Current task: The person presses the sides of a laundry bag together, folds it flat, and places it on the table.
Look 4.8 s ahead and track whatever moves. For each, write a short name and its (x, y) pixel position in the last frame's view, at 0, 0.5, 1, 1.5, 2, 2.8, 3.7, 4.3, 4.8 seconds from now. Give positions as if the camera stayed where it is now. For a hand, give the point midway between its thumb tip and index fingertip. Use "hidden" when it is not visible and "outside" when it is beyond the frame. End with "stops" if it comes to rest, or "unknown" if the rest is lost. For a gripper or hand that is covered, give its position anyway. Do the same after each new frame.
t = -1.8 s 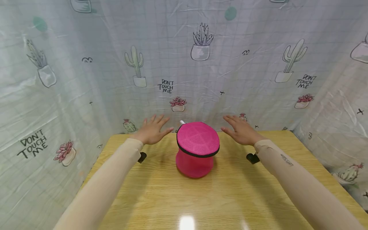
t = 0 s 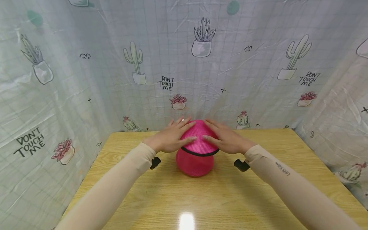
pink mesh laundry bag: (197, 147) (196, 147) (196, 148) (196, 148) (196, 149) (195, 152) (195, 155) (194, 156) (194, 158)
right hand: (202, 130) (199, 130) (198, 131) (198, 133) (198, 136) (196, 142) (196, 147) (195, 154) unknown

